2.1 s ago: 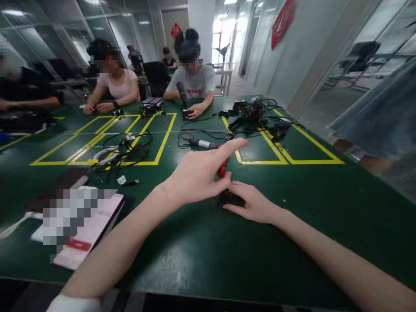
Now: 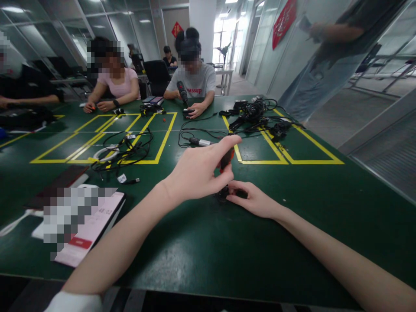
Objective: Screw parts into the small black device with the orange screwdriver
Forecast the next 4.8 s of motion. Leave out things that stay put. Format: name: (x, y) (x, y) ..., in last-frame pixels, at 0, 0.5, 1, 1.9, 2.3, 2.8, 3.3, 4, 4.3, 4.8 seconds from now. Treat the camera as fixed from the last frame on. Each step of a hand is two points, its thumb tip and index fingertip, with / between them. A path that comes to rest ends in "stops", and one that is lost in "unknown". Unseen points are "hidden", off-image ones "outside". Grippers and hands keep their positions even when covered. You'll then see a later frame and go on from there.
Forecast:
left hand: (227, 167)/(238, 143) (228, 164)/(241, 142) (232, 165)/(242, 143) (229, 164)/(237, 140) (227, 168)/(241, 138) (230, 171)/(241, 141) (227, 172)/(243, 141) (226, 173)/(244, 130) (227, 170)/(243, 134) (230, 170)/(243, 144)
right hand: (225, 197)/(223, 196) (225, 198)/(218, 194) (223, 201)/(218, 193) (223, 200)/(219, 194) (224, 202)/(219, 194) (223, 202)/(222, 197) (223, 201)/(221, 197) (224, 201)/(222, 197) (222, 200)/(220, 187) (223, 197)/(222, 186)

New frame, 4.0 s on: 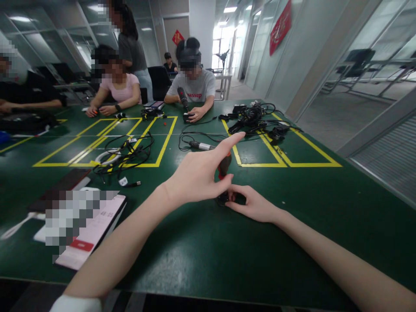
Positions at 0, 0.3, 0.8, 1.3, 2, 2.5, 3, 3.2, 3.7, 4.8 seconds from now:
orange and black screwdriver: (223, 171) (223, 169) (227, 170) (233, 170) (233, 174) (236, 179) (251, 184) (252, 175) (251, 179) (254, 178)
small black device: (229, 198) (227, 196) (227, 197) (224, 197) (221, 192) (217, 198) (218, 199) (219, 196) stops
left hand: (225, 175)/(242, 134) (226, 173)/(241, 138) (229, 173)/(242, 147) (239, 175)/(244, 152) (216, 187)/(227, 182) (222, 208)/(225, 199) (218, 206)/(223, 195) (216, 203)/(222, 193) (217, 207)/(224, 191) (221, 203)/(223, 194)
right hand: (224, 204)/(222, 200) (222, 202)/(220, 190) (223, 200)/(222, 188) (223, 189)/(227, 183) (221, 187)/(230, 192) (221, 191)/(228, 192) (232, 187)/(233, 189) (231, 184)/(233, 190) (233, 185)/(234, 188) (229, 189)/(235, 192)

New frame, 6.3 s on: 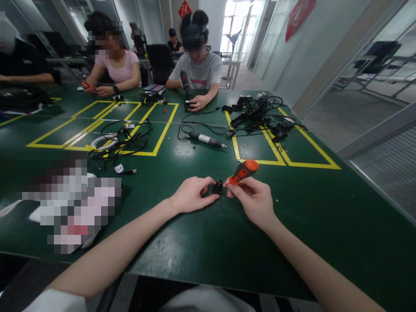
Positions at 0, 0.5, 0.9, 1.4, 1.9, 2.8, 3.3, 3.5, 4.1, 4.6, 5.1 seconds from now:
orange and black screwdriver: (239, 176) (241, 175) (248, 175) (236, 173) (244, 172) (244, 176) (241, 169) (243, 174) (242, 172) (239, 175) (240, 180)
right hand: (226, 183)/(227, 189) (227, 183)/(227, 188) (227, 182)/(230, 187) (228, 185)/(229, 181) (229, 183)/(228, 183) (227, 184)/(227, 185) (230, 182)/(226, 177) (227, 183)/(229, 187) (228, 181)/(226, 185) (225, 184)/(227, 190) (224, 187)/(227, 191)

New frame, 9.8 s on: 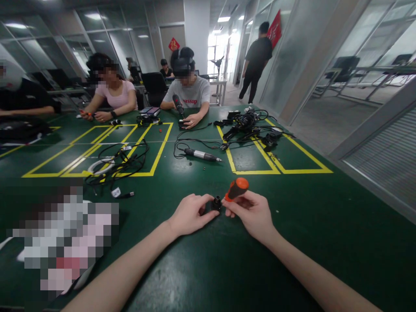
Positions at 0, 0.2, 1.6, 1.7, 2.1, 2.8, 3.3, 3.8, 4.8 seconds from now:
orange and black screwdriver: (233, 192) (234, 181) (237, 191) (232, 187) (235, 190) (232, 189) (235, 193) (238, 186) (232, 181)
right hand: (219, 204)/(224, 203) (227, 194)/(222, 199) (222, 202)/(223, 204) (224, 199)/(223, 205) (221, 202)/(223, 203) (220, 200)/(223, 204) (222, 202)/(224, 203) (225, 199)/(225, 201) (226, 195)/(221, 200)

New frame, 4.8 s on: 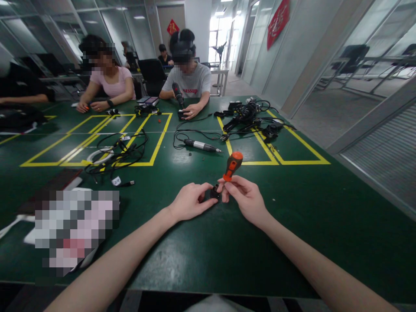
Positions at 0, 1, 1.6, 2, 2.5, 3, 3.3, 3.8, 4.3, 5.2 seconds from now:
orange and black screwdriver: (231, 170) (234, 171) (233, 172) (237, 176) (234, 175) (238, 175) (229, 174) (230, 172) (235, 175) (239, 175)

